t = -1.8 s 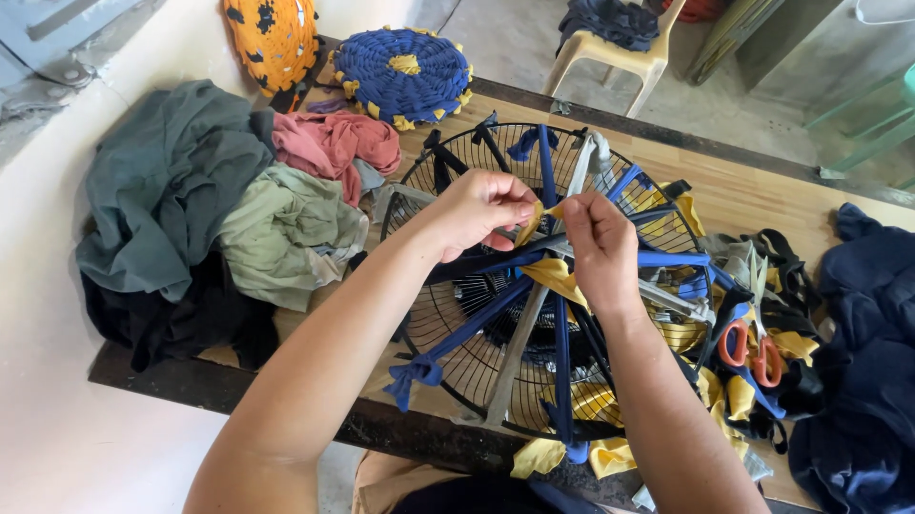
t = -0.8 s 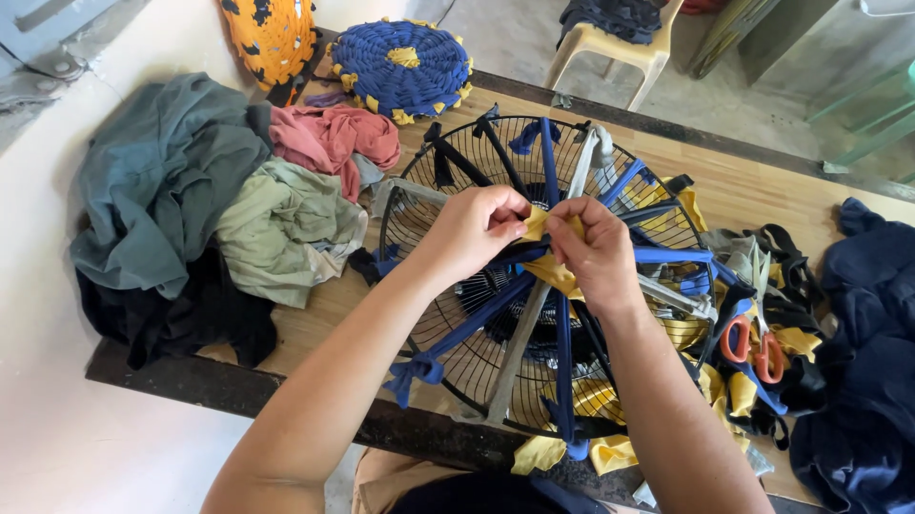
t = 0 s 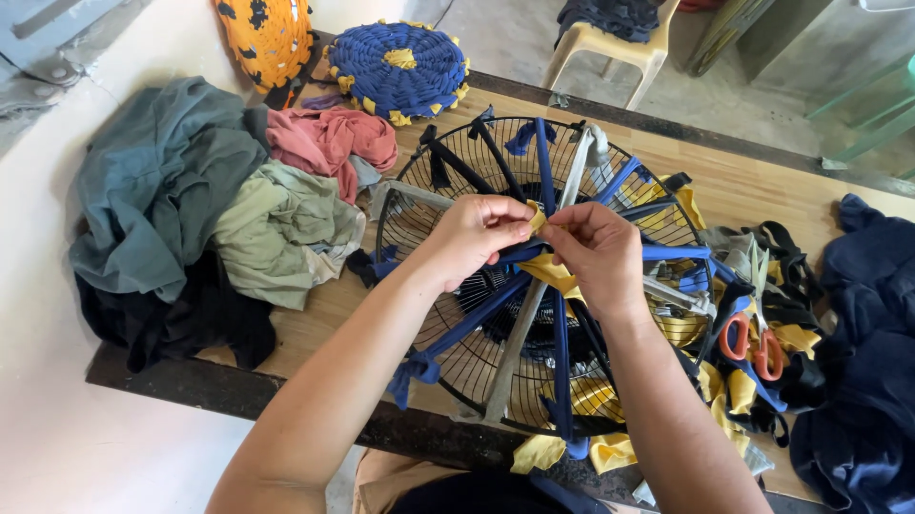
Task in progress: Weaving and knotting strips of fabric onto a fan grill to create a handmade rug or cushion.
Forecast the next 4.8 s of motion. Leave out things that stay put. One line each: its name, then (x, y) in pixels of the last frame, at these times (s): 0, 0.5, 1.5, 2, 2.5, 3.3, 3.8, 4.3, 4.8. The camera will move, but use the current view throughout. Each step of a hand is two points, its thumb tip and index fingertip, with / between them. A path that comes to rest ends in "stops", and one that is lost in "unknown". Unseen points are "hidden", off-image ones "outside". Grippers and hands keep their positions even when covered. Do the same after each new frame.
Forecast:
long yellow fabric strip: (542, 248) (548, 266) (532, 200) (681, 127) (699, 231) (539, 259) (538, 284) (536, 279) (544, 281)
left hand: (532, 228)/(537, 224) (536, 229)/(537, 227) (563, 92)/(547, 95) (548, 243)/(549, 226) (503, 259)/(508, 252) (511, 245)/(499, 252) (531, 260)/(535, 256) (509, 265)/(519, 260) (526, 267)/(533, 261)
right hand: (547, 229)/(552, 221) (549, 232)/(554, 225) (552, 218)/(569, 185) (888, 60)/(798, 77) (801, 264)/(824, 253) (563, 256)/(574, 254) (552, 297)/(555, 292) (558, 294)/(558, 287) (557, 290)/(560, 286)

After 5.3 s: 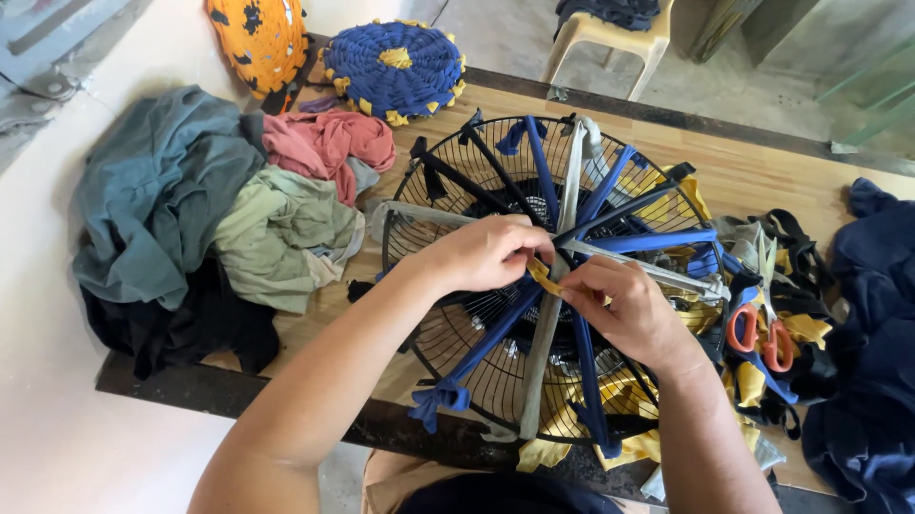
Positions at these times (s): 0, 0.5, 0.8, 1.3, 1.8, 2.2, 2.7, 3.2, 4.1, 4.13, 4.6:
long yellow fabric strip: (546, 280) (554, 273) (552, 240) (563, 255) (570, 263) (574, 253) (579, 242) (582, 238) (581, 233) (581, 234) (594, 245)
round black fan grill with fabric spokes: (555, 273) (555, 272) (556, 273) (561, 273) (574, 274) (569, 273) (581, 267) (586, 263) (588, 267) stops
left hand: (523, 268)/(544, 263) (531, 269)/(538, 266) (513, 253)/(507, 252) (528, 268)/(519, 272) (548, 259)/(531, 268) (545, 262)/(534, 261) (554, 269)/(545, 260) (565, 262)/(560, 250) (577, 249)/(566, 243) (579, 248)/(565, 245) (577, 258)/(565, 252)
right hand: (567, 295)/(564, 287) (572, 278)/(575, 276) (577, 221)/(582, 219) (583, 248)/(588, 243) (578, 264)/(579, 259) (596, 241)/(604, 240) (595, 232)/(601, 229) (595, 228)/(603, 227) (588, 223)/(602, 228) (593, 220)/(605, 225) (613, 231)/(625, 237)

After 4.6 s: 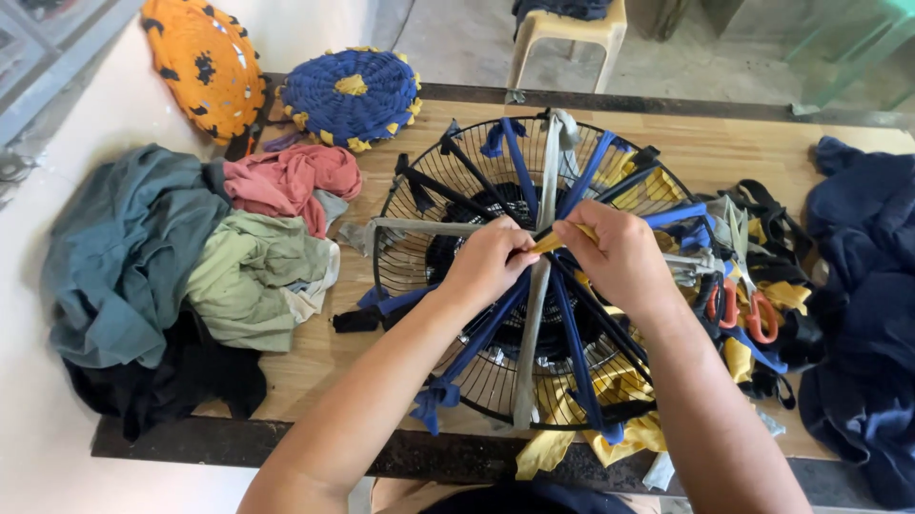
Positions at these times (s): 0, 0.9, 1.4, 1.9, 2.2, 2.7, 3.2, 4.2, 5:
long yellow fabric strip: (549, 243) (521, 359) (496, 298) (528, 361) (521, 369) (552, 366) (501, 374) (595, 298) (654, 283)
round black fan grill with fabric spokes: (546, 266) (525, 271) (525, 271) (525, 271) (525, 271) (525, 271) (525, 271) (522, 276) (518, 282)
left hand: (537, 257)/(525, 253) (526, 384)/(501, 390) (504, 338)/(505, 344) (505, 352)/(511, 285) (475, 352)/(491, 286) (506, 383)/(501, 372) (488, 368)/(502, 352) (442, 349)/(458, 317) (483, 282)/(484, 282)
right hand: (561, 227)/(575, 231) (571, 345)/(562, 332) (540, 371)/(538, 355) (539, 350)/(546, 352) (576, 320)/(572, 329) (571, 361)/(582, 350) (544, 359)/(543, 349) (620, 265)/(607, 278) (678, 282)/(678, 291)

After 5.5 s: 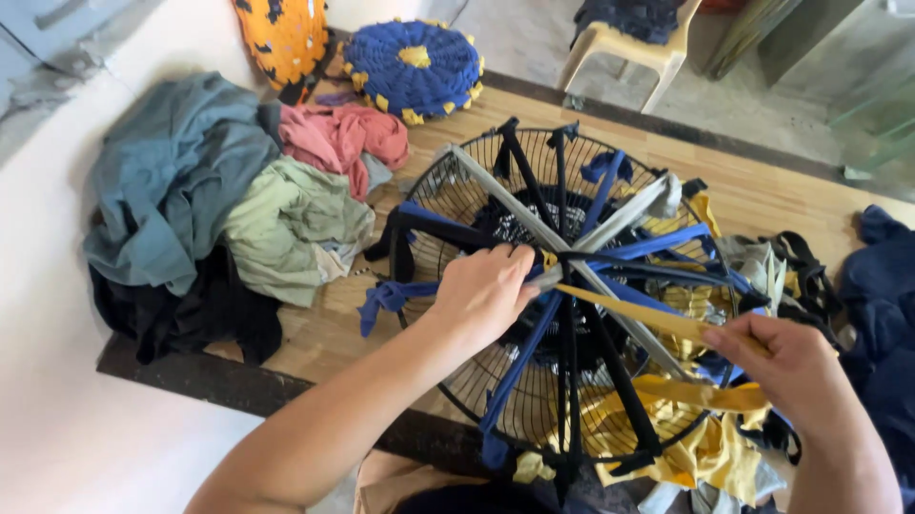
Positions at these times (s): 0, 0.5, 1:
long yellow fabric strip: (679, 327) (673, 330) (637, 334)
left hand: (535, 288)/(521, 267) (507, 301)/(527, 284) (539, 322)/(542, 288)
right hand: (705, 332)/(711, 341) (687, 336)/(699, 349) (673, 339)/(682, 346)

